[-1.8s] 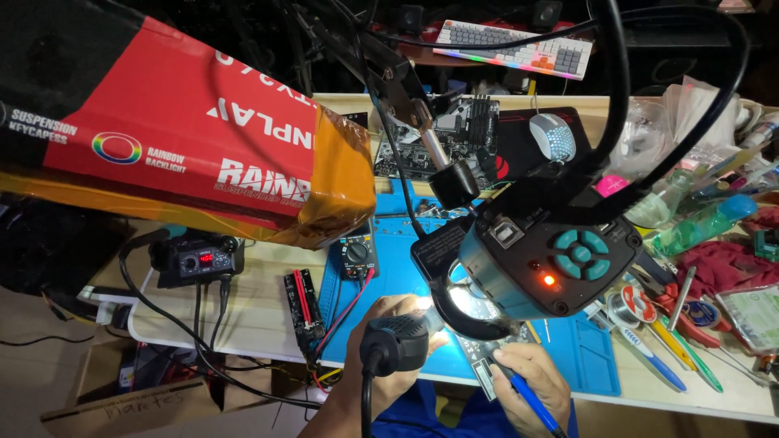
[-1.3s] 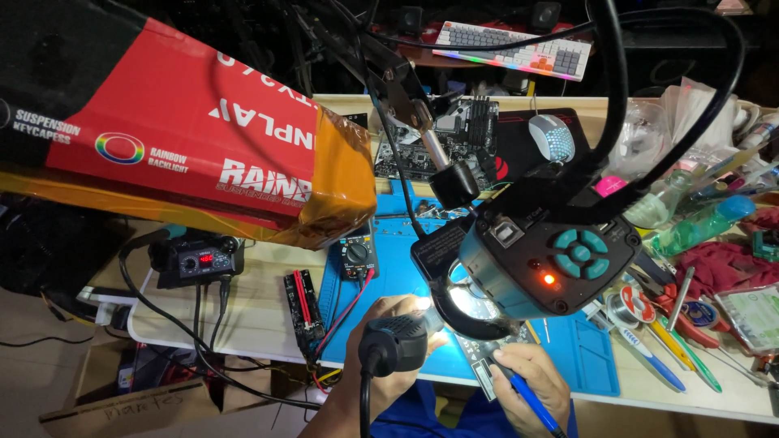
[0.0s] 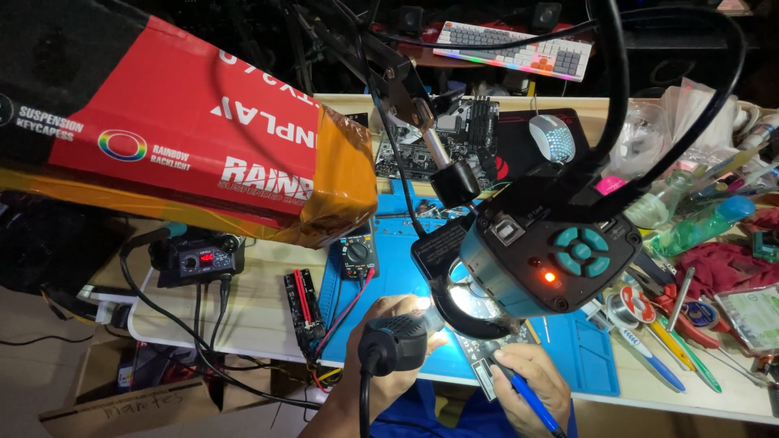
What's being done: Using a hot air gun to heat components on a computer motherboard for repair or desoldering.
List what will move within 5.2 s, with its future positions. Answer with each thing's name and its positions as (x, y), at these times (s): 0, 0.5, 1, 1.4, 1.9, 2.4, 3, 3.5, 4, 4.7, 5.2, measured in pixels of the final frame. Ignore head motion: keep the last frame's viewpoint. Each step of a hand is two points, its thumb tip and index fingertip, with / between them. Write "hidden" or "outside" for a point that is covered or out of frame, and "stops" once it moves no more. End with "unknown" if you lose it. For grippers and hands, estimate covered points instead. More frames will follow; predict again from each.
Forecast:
black hot air gun: (396, 342) (396, 342) (396, 342) (395, 342) (395, 342) (394, 343) (394, 343) (394, 343) (395, 342) (392, 344) (381, 350)

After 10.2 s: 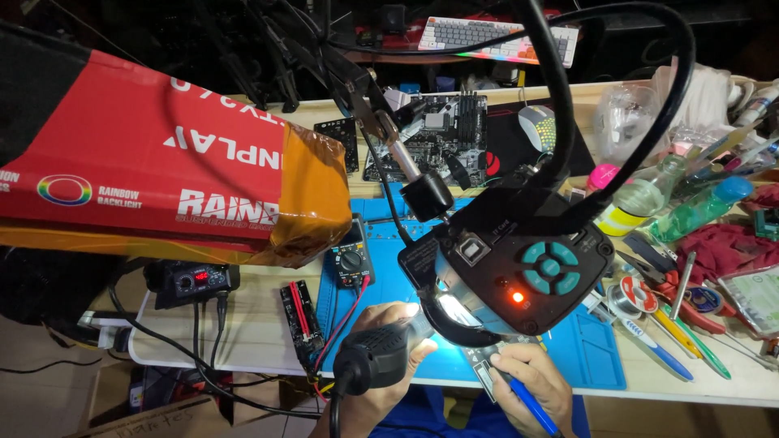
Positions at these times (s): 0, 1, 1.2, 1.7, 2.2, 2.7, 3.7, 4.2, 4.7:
black hot air gun: (375, 355) (375, 355) (375, 356) (375, 357) (375, 357) (375, 358) (375, 357) (374, 361) outside
blue soldering iron: (522, 393) (523, 392) (522, 392) (523, 394) (523, 395) (522, 395) (524, 393) (530, 395) (510, 433)
left hand: (434, 345)/(412, 307) (435, 346)/(412, 307) (433, 345)/(410, 307) (434, 346)/(412, 307) (435, 346)/(413, 309) (434, 346)/(412, 309) (435, 346)/(411, 308) (432, 350)/(410, 311) outside/(309, 418)
right hand: (489, 371)/(493, 358) (489, 370)/(493, 357) (487, 368)/(492, 355) (489, 372)/(493, 359) (488, 373)/(492, 358) (489, 373)/(493, 359) (490, 372)/(494, 358) (495, 369)/(501, 359) (475, 406)/(481, 396)

